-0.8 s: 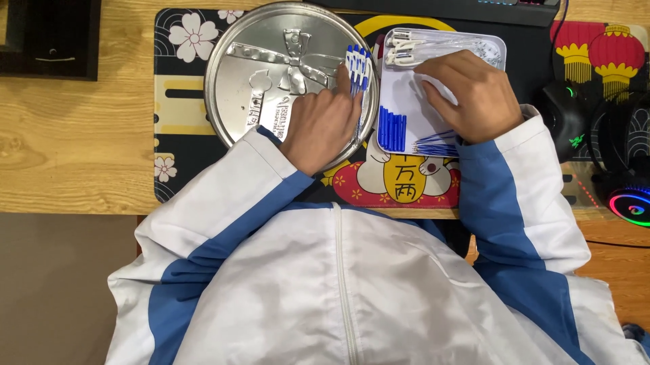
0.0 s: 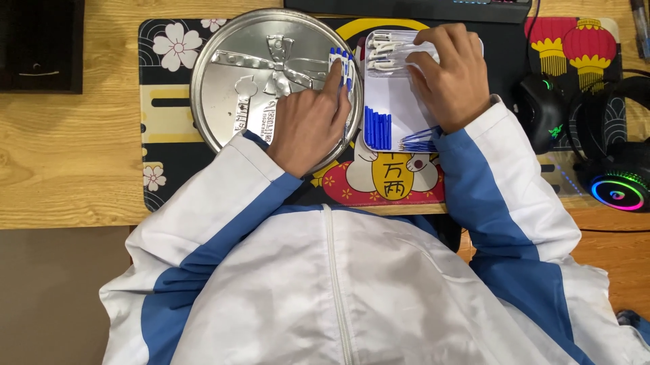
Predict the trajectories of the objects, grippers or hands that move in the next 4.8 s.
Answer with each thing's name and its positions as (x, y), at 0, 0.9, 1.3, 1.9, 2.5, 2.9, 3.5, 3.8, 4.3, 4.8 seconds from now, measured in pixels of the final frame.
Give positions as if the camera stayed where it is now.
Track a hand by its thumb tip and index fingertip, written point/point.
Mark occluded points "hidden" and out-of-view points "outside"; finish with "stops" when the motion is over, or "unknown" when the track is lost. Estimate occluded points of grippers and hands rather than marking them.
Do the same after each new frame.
clear pen barrel with white clip: (402, 67) (429, 88) (394, 89) (391, 88) (388, 91) (389, 92) (391, 100) (390, 96) (384, 100) (382, 92)
left hand: (344, 91)/(337, 61) (375, 107)/(380, 69) (363, 109)/(364, 92) (362, 108)/(362, 93) (359, 111)/(361, 95) (360, 111)/(362, 97) (358, 117)/(367, 105) (359, 114)/(362, 101) (348, 111)/(354, 95) (349, 107)/(357, 97)
right hand: (402, 62)/(413, 55) (406, 91)/(414, 75) (467, 43)/(470, 32) (471, 69)/(479, 55) (467, 64)/(479, 58) (472, 61)/(478, 51) (434, 73)/(427, 98) (432, 80)/(429, 68) (426, 91)/(418, 81) (431, 84)/(419, 78)

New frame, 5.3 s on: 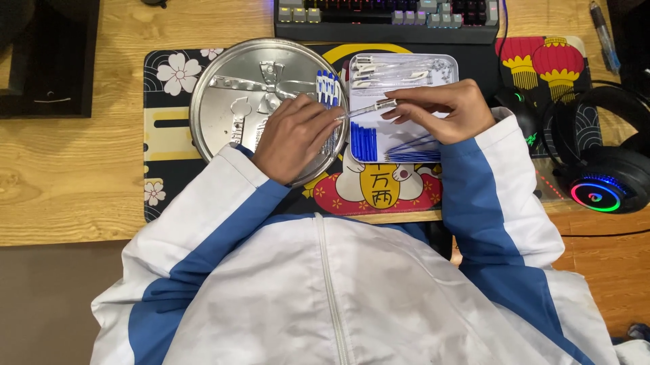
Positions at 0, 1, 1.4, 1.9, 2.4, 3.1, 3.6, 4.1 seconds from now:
clear pen barrel with white clip: (365, 109) (352, 103) (355, 102) (357, 102) (356, 104) (359, 107) (362, 112) (367, 114)
thin blue ink refill: (417, 140) (414, 141) (415, 144) (413, 149) (427, 131) (458, 91) (457, 88) (391, 108)
right hand: (403, 110)/(390, 93) (418, 152)/(418, 140) (418, 151)/(417, 141) (419, 149)/(414, 143) (433, 88)/(438, 80) (440, 95)/(424, 101) (442, 91)/(423, 103) (386, 136)/(381, 79)

